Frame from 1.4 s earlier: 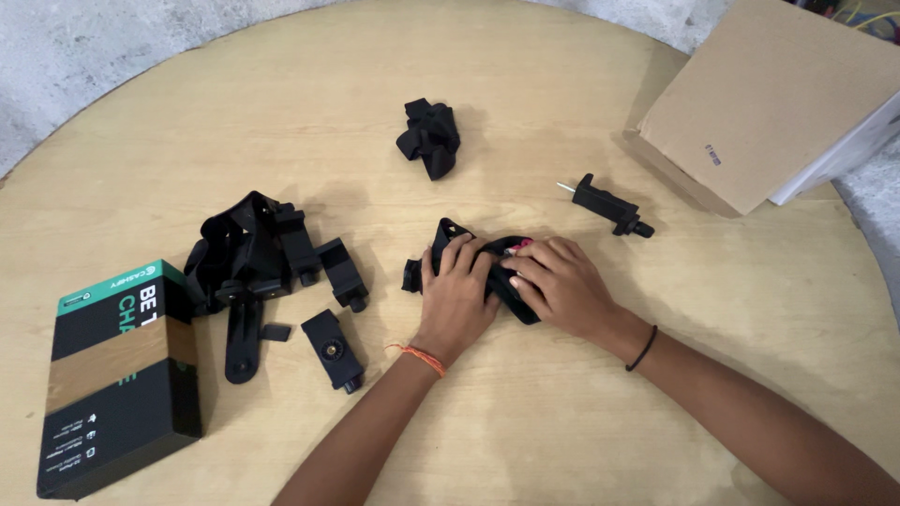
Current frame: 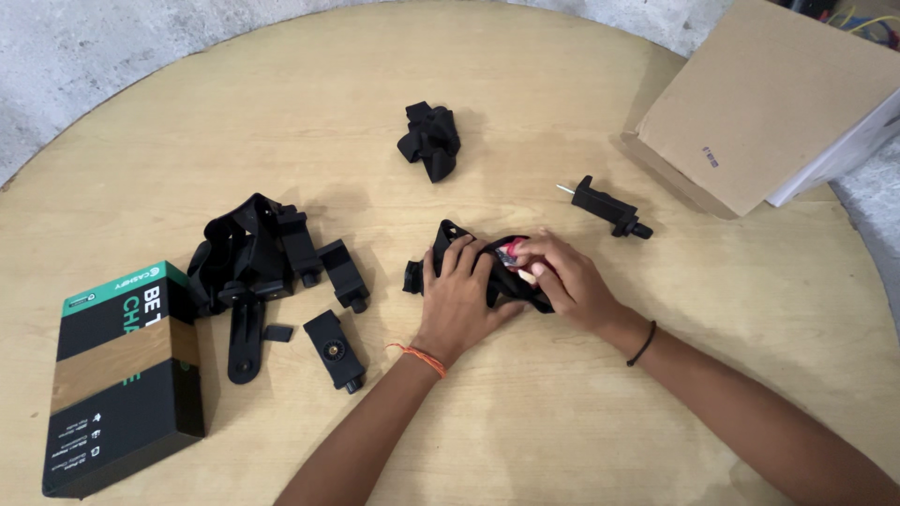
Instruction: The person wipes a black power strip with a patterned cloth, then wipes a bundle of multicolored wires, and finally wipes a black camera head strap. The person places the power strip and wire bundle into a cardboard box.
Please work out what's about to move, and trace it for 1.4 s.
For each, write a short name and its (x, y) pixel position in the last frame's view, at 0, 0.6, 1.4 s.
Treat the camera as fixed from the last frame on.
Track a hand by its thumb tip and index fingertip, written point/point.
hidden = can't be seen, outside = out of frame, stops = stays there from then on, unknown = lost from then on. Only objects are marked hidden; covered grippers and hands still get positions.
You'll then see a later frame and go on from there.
right hand: (531, 268)/(519, 259) (523, 275)/(512, 270) (521, 282)/(523, 277)

